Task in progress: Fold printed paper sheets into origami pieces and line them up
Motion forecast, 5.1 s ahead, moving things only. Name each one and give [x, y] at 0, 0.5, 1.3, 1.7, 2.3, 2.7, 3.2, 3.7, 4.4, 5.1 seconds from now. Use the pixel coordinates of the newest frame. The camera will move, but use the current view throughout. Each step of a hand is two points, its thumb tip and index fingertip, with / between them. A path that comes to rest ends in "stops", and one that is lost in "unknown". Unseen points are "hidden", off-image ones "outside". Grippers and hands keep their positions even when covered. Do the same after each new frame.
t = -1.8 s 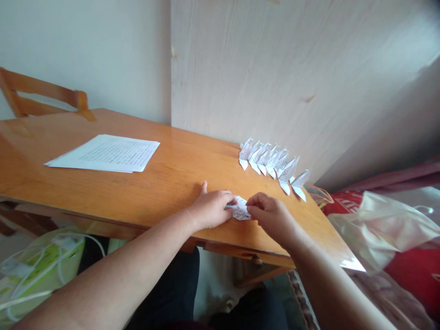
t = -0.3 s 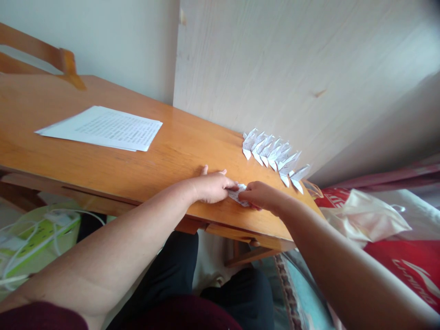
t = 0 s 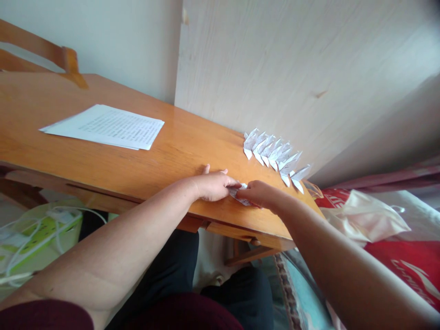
folded printed paper: [240, 194] [239, 193] [248, 195] [247, 195] [249, 194] [251, 195] [250, 195] [246, 194] [250, 190] [248, 194]
left hand: [228, 192]/[244, 189] [231, 192]/[245, 191] [248, 194]/[239, 194] [244, 195]/[239, 190] [242, 192]/[238, 190] [241, 192]/[237, 190] [238, 186]/[238, 184] [236, 190]/[235, 186] [244, 188]/[246, 181] [241, 197]/[246, 192]
right hand: [233, 195]/[245, 202] [241, 199]/[246, 202] [248, 201]/[256, 204] [254, 203]/[261, 204] [262, 207]/[263, 206] [269, 204]/[269, 202] [276, 194]/[276, 194] [264, 203]/[260, 193] [260, 190]/[258, 191] [257, 206]/[255, 201]

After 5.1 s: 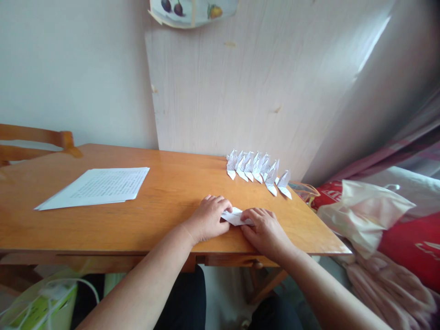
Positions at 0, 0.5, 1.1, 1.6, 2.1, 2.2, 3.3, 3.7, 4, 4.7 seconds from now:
left hand: [228, 222]/[231, 215] [229, 225]/[231, 222] [230, 221]/[227, 223] [230, 218]/[228, 221] [225, 221]/[226, 222] [225, 220]/[227, 222] [231, 215]/[225, 221] [230, 215]/[223, 219] [228, 215]/[228, 215] [229, 216]/[234, 220]

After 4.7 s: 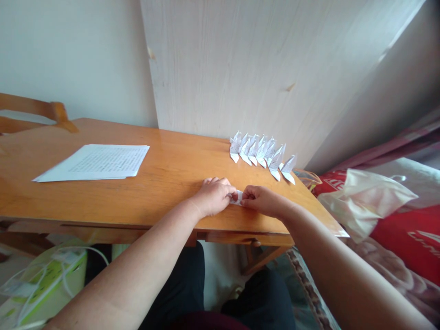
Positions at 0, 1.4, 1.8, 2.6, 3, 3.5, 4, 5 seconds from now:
left hand: [231, 197]/[236, 202] [230, 197]/[235, 201] [230, 197]/[235, 202] [221, 196]/[219, 199] [220, 196]/[218, 201] [220, 196]/[218, 202] [218, 196]/[218, 201] [224, 198]/[225, 196]
right hand: [244, 204]/[246, 204] [240, 216]/[239, 212] [234, 216]/[236, 209] [231, 217]/[234, 210] [230, 217]/[233, 210] [225, 218]/[228, 208] [221, 218]/[224, 206] [245, 200]/[241, 195]

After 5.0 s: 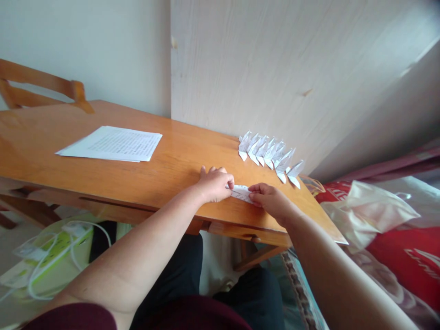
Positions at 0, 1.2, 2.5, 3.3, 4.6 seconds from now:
folded printed paper: [241, 193] [245, 193] [250, 197] [244, 189] [238, 183]
left hand: [230, 192]/[232, 190] [239, 194]/[238, 192] [240, 194]/[239, 197] [232, 194]/[243, 188] [233, 185]/[229, 184]
right hand: [251, 196]/[248, 192] [250, 202]/[250, 199] [261, 212]/[256, 203] [258, 202]/[250, 196] [246, 185]/[240, 182]

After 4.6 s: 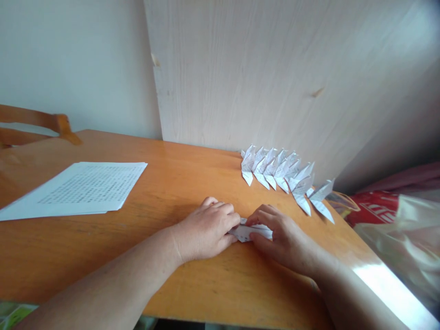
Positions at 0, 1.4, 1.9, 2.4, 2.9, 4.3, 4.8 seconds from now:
left hand: [239, 237]/[233, 234] [230, 225]/[229, 230] [227, 226]/[228, 230] [226, 225]/[228, 231] [232, 225]/[228, 232] [232, 227]/[237, 223] [235, 226]/[241, 227]
right hand: [257, 235]/[248, 231] [250, 227]/[255, 235] [250, 233]/[257, 240] [248, 230]/[252, 241] [250, 230]/[254, 237] [249, 231]/[255, 233] [248, 231]/[257, 232]

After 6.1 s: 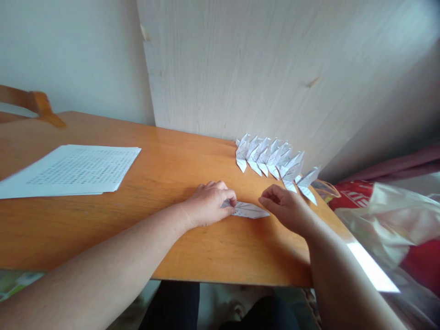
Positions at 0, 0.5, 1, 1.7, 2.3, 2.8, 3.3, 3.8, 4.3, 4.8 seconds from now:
folded printed paper: [245, 210] [241, 208] [232, 208] [231, 208] [231, 208] [229, 207] [230, 207] [238, 209] [237, 209] [246, 210]
left hand: [233, 210]/[234, 207] [233, 209]/[233, 206] [223, 202]/[220, 209] [230, 205]/[219, 209] [231, 210]/[217, 211] [220, 209]/[219, 204] [212, 208]/[217, 199] [236, 210]/[243, 206] [234, 210]/[243, 205] [232, 209]/[240, 208]
right hand: [261, 202]/[262, 204] [234, 237]/[234, 206] [231, 241]/[235, 208] [231, 241]/[234, 208] [231, 241]/[234, 208] [231, 241]/[234, 209] [231, 241]/[233, 208] [231, 242]/[233, 207] [233, 245]/[235, 208] [250, 246]/[250, 215]

